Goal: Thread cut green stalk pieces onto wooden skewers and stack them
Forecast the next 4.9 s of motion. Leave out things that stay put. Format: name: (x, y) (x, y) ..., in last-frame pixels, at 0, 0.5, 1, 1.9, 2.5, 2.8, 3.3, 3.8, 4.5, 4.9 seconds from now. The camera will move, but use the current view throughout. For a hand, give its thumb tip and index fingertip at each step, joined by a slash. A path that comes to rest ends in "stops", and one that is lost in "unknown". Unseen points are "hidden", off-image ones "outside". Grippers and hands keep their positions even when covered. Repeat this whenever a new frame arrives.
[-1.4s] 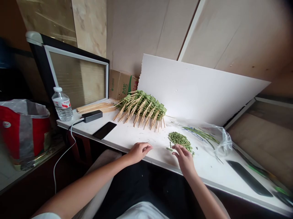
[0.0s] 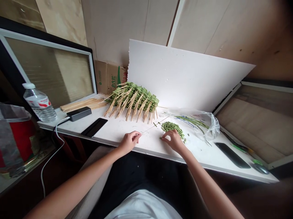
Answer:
wooden skewer with a few green stalk pieces: (153, 127) (152, 131) (154, 134) (154, 134) (154, 134) (154, 134) (153, 136) (153, 131) (154, 133) (154, 133)
cut green stalk piece: (162, 137) (172, 132) (172, 129) (172, 130) (161, 132) (161, 133) (161, 133) hidden hidden hidden
cut green stalk piece: hidden hidden hidden hidden hidden hidden hidden (162, 138) (171, 129) (172, 129)
right hand: (160, 138)/(162, 138) (176, 128)/(174, 129) (177, 127)/(174, 127) (176, 128)/(175, 129) (166, 131)/(164, 133) (165, 131)/(163, 134) (161, 133)/(159, 134) (160, 137)/(161, 138) (178, 127)/(174, 128) (177, 127)/(174, 128)

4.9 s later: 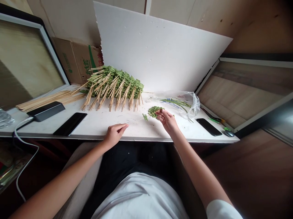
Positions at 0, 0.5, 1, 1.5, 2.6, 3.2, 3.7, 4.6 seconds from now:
cut green stalk piece: (158, 113) (159, 113) (160, 113) (164, 110) (159, 112) stops

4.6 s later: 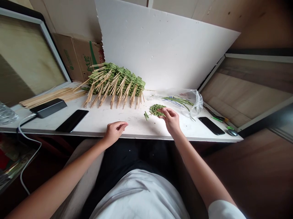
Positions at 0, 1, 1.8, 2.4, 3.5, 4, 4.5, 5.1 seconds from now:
cut green stalk piece: (161, 109) (161, 110) (160, 111) (159, 110) (157, 112) (155, 112) (155, 112) (158, 111)

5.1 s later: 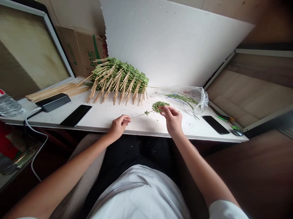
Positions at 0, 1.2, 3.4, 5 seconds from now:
cut green stalk piece: (163, 108) (147, 116) hidden hidden
right hand: (164, 106)/(163, 107) (148, 116)/(149, 117) unknown

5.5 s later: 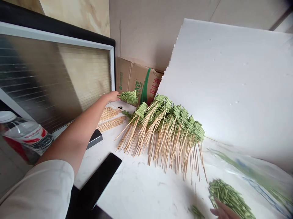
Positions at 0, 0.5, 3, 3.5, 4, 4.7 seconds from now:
bunch of finished green stalk skewers: (127, 97) (124, 86) (211, 151) (213, 152) (229, 164) (210, 154)
bunch of finished green stalk skewers: hidden hidden hidden hidden (184, 118) (166, 107)
left hand: (121, 101)/(120, 99) (121, 99)/(115, 100) (220, 168)/(212, 162) (227, 167)/(215, 161) (263, 176)/(247, 156) (157, 121)/(150, 111)

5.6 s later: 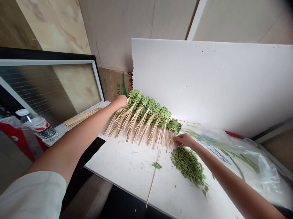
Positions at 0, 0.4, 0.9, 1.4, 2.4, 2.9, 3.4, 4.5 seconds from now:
left hand: (131, 109)/(126, 106) (127, 108)/(123, 106) (125, 108)/(121, 108) (127, 107)/(121, 112) (127, 107)/(123, 109) (127, 103)/(124, 104) (126, 110)/(124, 107) (129, 103)/(123, 103)

